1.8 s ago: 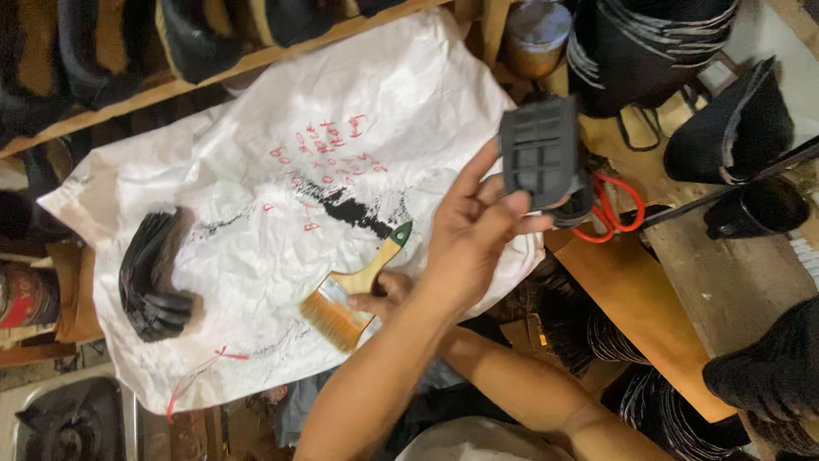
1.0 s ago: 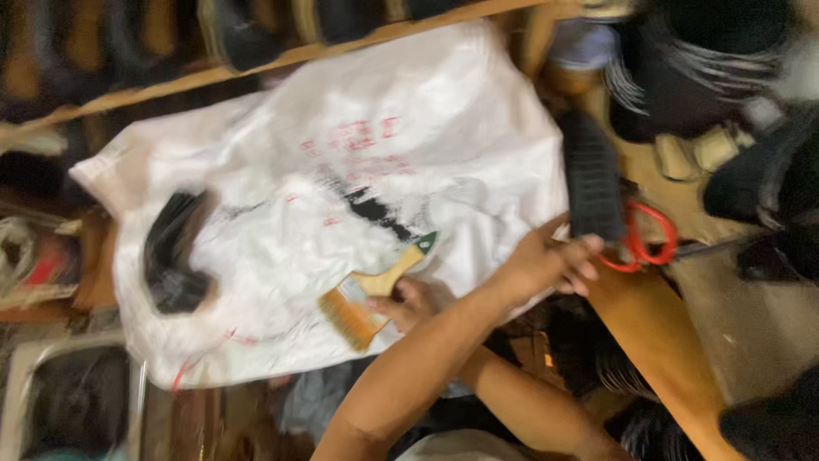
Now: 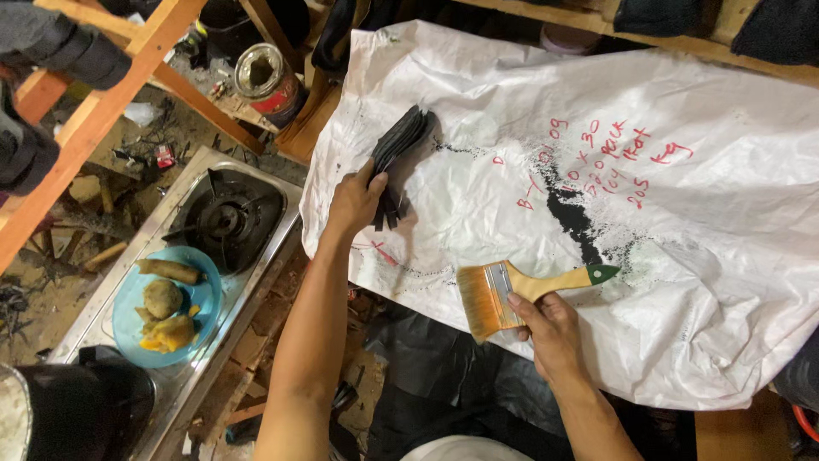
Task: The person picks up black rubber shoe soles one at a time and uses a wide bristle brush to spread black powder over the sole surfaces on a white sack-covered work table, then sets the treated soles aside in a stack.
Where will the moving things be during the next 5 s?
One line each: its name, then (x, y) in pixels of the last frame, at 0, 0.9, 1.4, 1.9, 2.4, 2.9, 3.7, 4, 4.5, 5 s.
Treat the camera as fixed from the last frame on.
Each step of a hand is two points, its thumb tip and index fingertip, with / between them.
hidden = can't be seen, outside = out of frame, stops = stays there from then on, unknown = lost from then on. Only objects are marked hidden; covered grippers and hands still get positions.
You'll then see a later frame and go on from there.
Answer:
wide wooden brush with green tip: (526, 289) (540, 279) (548, 234) (526, 211) (530, 211) (532, 214) (525, 216) (523, 218) (473, 225) (523, 169)
black rubber shoe sole: (388, 154) (386, 162) (478, 227) (477, 227) (477, 227) (477, 227) (474, 228) (474, 230) (479, 222) (478, 225)
black rubber shoe sole: hidden hidden (395, 177) (394, 177) (405, 175) (412, 153) (382, 142) stops
left hand: (381, 174)/(369, 160) (372, 183)/(370, 178) (454, 265)/(450, 249) (391, 229)/(370, 225) (416, 206)/(383, 204) (405, 160)/(399, 151) (435, 262)/(426, 247) (438, 264)/(445, 254) stops
right hand: (513, 299)/(517, 299) (534, 290)/(537, 286) (535, 242)/(546, 239) (514, 220)/(529, 218) (516, 219)/(531, 220) (517, 222)/(533, 224) (511, 230)/(527, 225) (504, 234)/(517, 228) (473, 233)/(484, 223) (507, 189)/(525, 187)

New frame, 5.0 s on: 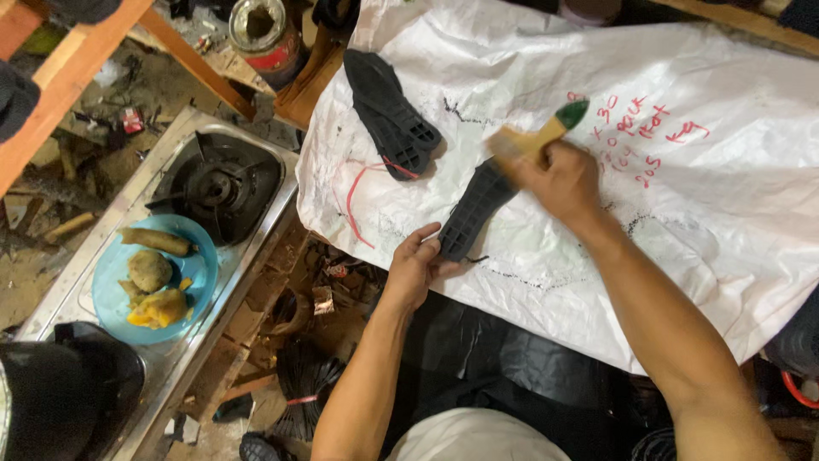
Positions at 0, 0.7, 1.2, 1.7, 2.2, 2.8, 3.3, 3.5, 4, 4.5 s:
wide wooden brush with green tip: (531, 145) (476, 216) (576, 120) (621, 148) (489, 188) (502, 197) (514, 134) (539, 132) (570, 145) (535, 114)
black rubber shoe sole: (481, 201) (485, 191) (478, 195) (478, 194) (474, 206) (483, 193) (478, 199) (482, 194) (462, 191) (462, 197)
left hand: (436, 243)/(442, 225) (439, 245)/(446, 226) (444, 257)/(439, 221) (431, 229)/(437, 229) (440, 250)/(442, 237) (442, 247)/(446, 231) (439, 246)/(438, 229) (446, 253)/(436, 222) (428, 224)/(433, 216) (425, 248)/(430, 242)
right hand: (514, 165)/(531, 164) (475, 231)/(490, 221) (560, 139)/(576, 136) (590, 163)/(598, 151) (484, 204)/(497, 193) (488, 226)/(494, 218) (513, 144)/(530, 140) (524, 146)/(542, 139) (534, 164)/(540, 157) (515, 133)/(529, 129)

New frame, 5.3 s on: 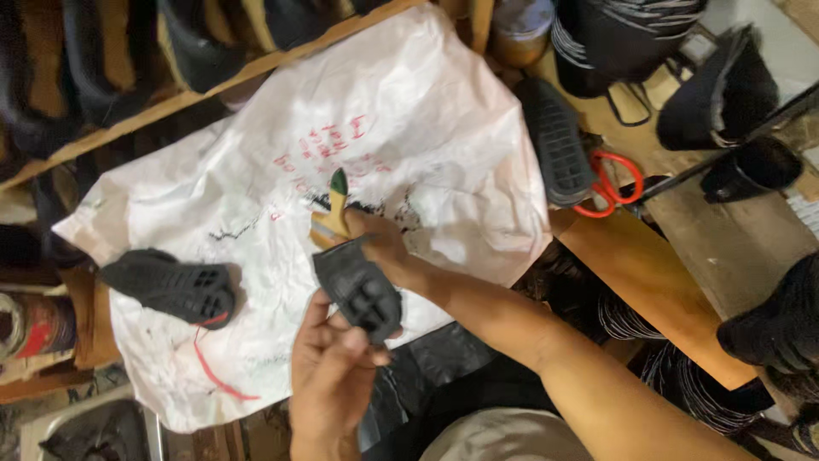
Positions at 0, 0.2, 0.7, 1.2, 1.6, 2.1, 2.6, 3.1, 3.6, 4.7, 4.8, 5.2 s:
wide wooden brush with green tip: (333, 218) (329, 222) (326, 222) (330, 204) (330, 201) (333, 204) (311, 198) (287, 262) (305, 275) (325, 250) (327, 228) (319, 186)
black rubber shoe sole: (358, 289) (476, 219) (548, 145) (556, 143) stops
black rubber shoe sole: (166, 282) (166, 282) (166, 282) (166, 282) (147, 256) (234, 241) (291, 254) (302, 251) (304, 247) (296, 237) (288, 238) (286, 252)
left hand: (358, 328)/(344, 275) (467, 261)/(456, 204) (547, 182)/(531, 162) (501, 187)/(483, 158) (209, 243)/(159, 248) (225, 253)/(191, 246) (305, 317)/(290, 300) (307, 322)/(289, 302) (305, 319)/(288, 301) (301, 301)/(283, 286) (307, 303)/(280, 284) (271, 307)/(278, 299)
right hand: (329, 241)/(341, 237) (334, 243)/(349, 237) (333, 243)/(347, 238) (319, 231)/(336, 221) (326, 218)/(336, 203) (332, 218)/(344, 205) (311, 227)/(318, 217) (295, 262)/(290, 249) (310, 278)/(310, 270) (335, 269)/(336, 255) (332, 250)/(332, 236) (313, 219)/(323, 212)

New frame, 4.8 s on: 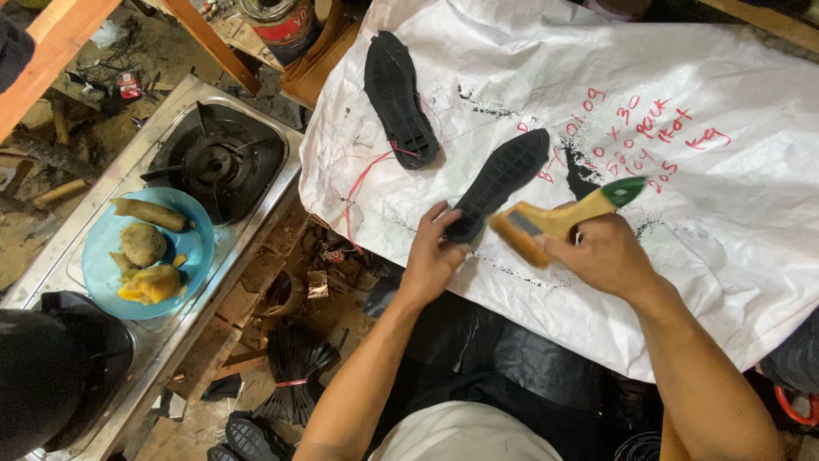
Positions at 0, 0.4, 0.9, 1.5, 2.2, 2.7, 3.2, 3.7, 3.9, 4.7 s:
wide wooden brush with green tip: (557, 223) (595, 189) (547, 141) (595, 131) (524, 140) (551, 209) (538, 212) (532, 208) (532, 208) (565, 189)
black rubber shoe sole: (496, 184) (480, 190) (479, 204) (469, 209) (460, 206) (525, 279) outside outside outside outside
left hand: (458, 246)/(455, 212) (433, 221)/(436, 216) (433, 242)/(432, 229) (427, 233)/(431, 227) (421, 246)/(421, 233) (465, 297)/(469, 240) outside (786, 384)/(770, 350) (813, 399)/(777, 355) (424, 145)/(396, 127)
right hand: (544, 243)/(549, 231) (560, 207)/(565, 206) (522, 160)/(536, 167) (561, 143)/(566, 144) (511, 151)/(529, 155) (535, 215)/(539, 223) (528, 225)/(536, 226) (521, 221)/(529, 227) (520, 217)/(531, 231) (543, 197)/(561, 212)

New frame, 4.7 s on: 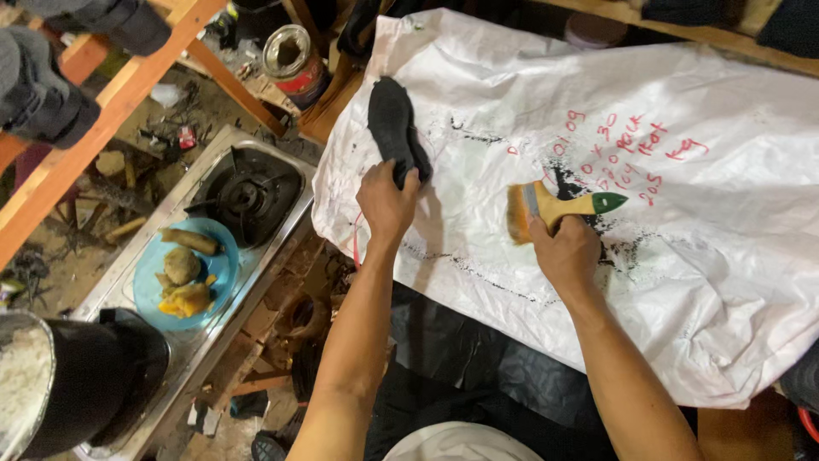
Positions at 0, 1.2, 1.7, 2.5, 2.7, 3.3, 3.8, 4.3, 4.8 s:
wide wooden brush with green tip: (553, 209) (491, 224) (561, 153) (489, 236) (553, 158) (612, 156) (512, 183) (562, 150) (559, 165)
black rubber shoe sole: (397, 132) (503, 210) (491, 219) (499, 207) (489, 215) stops
left hand: (416, 173)/(391, 159) (453, 266)/(449, 236) (450, 267)/(445, 239) (453, 261)/(449, 235) (451, 260)/(449, 235) (443, 241)/(444, 228) (446, 257)/(445, 241) (447, 252)/(445, 236) (462, 261)/(452, 231)
right hand: (532, 217)/(552, 231) (490, 224)/(507, 218) (541, 169)/(558, 174) (499, 236)/(505, 222) (535, 173)/(549, 169) (577, 172)/(580, 167) (507, 194)/(520, 186) (537, 175)/(548, 176) (545, 176)/(556, 171)

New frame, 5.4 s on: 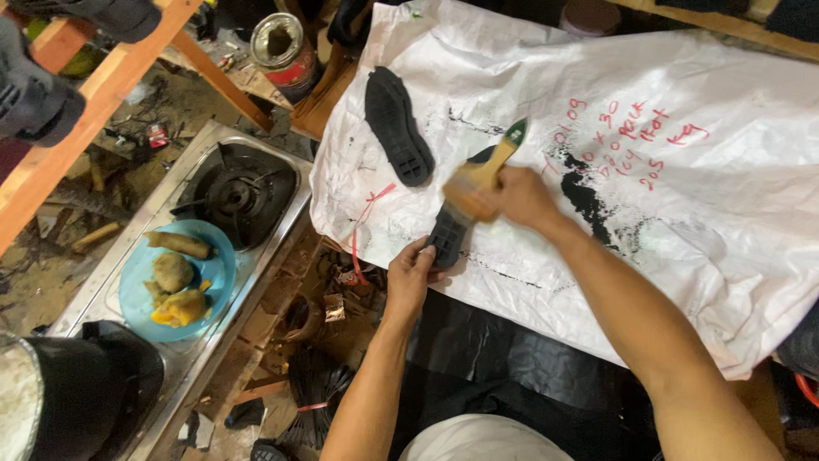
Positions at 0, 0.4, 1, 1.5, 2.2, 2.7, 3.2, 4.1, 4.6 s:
wide wooden brush with green tip: (484, 177) (557, 133) (546, 226) (533, 225) (531, 222) (551, 212) (561, 212) (510, 203) (501, 224)
black rubber shoe sole: (457, 214) (460, 211) (664, 339) outside outside (816, 345) stops
black rubber shoe sole: (398, 127) (398, 127) (398, 127) (398, 127) (398, 127) (398, 127) (402, 126) (488, 209) (486, 205)
left hand: (431, 248)/(433, 237) (424, 246)/(430, 236) (630, 382)/(637, 304) outside (818, 359)/(801, 335) (521, 182)/(507, 155) (418, 179)/(396, 159) (451, 263)/(448, 241) (451, 266)/(449, 241)
right hand: (478, 192)/(490, 186) (535, 150)/(550, 153) (532, 234)/(541, 233) (522, 240)/(534, 248) (521, 234)/(533, 241) (537, 219)/(552, 228) (542, 221)/(559, 231) (508, 215)/(514, 200) (502, 244)/(505, 235)

